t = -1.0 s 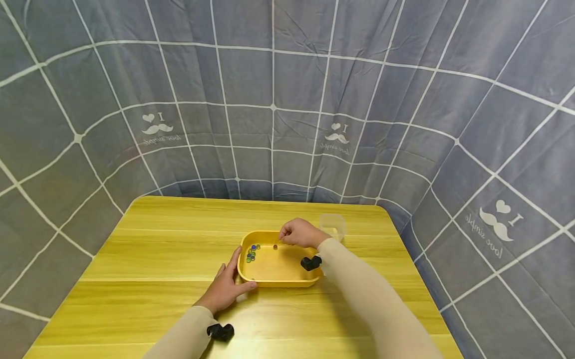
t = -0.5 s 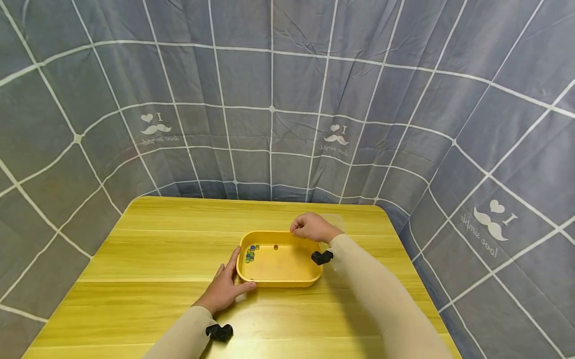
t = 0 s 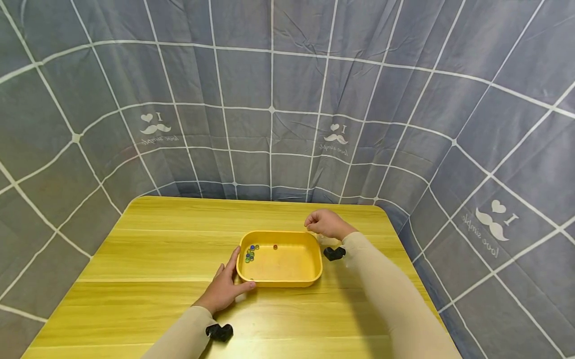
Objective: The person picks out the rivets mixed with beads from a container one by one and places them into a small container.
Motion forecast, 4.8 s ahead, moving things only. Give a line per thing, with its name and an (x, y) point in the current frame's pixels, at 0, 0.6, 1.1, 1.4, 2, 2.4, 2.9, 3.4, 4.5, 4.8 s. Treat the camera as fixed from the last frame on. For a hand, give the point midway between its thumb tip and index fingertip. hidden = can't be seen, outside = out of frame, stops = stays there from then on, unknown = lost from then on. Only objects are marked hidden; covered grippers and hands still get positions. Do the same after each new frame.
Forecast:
small metal rivet: (305, 226) (324, 225) (331, 224) (333, 223) hidden hidden hidden hidden hidden hidden
right hand: (304, 228) (324, 227) (330, 226) (331, 226) (332, 226) (332, 226) (328, 224) (293, 228) (246, 254) (244, 257)

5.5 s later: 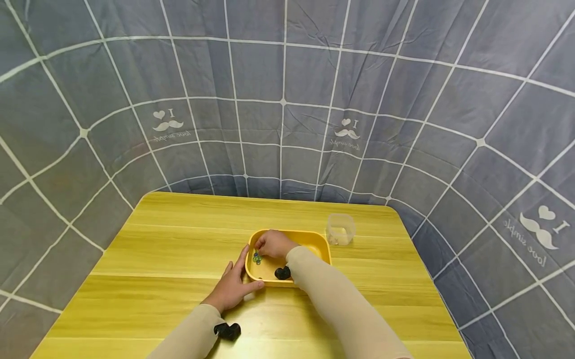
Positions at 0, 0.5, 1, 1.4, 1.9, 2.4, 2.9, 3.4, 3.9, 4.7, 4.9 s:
right hand: (253, 253) (257, 254) (258, 249) (257, 253) (255, 259) (256, 260) (261, 255) (264, 253) (265, 250) stops

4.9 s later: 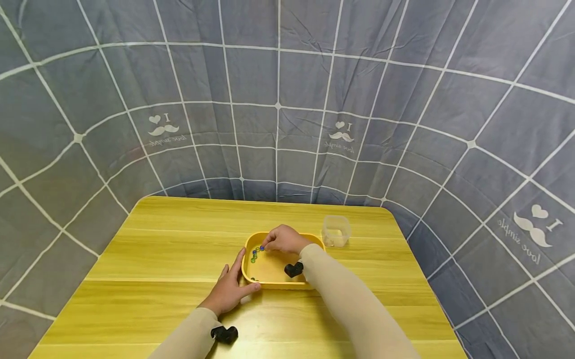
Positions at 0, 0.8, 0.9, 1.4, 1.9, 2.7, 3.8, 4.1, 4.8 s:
small metal rivet: (261, 247) (273, 236) (274, 235) (286, 227) (300, 221) (323, 219) (332, 221) (334, 221) (337, 223)
right hand: (260, 249) (270, 236) (272, 234) (283, 228) (297, 223) (319, 220) (331, 224) stops

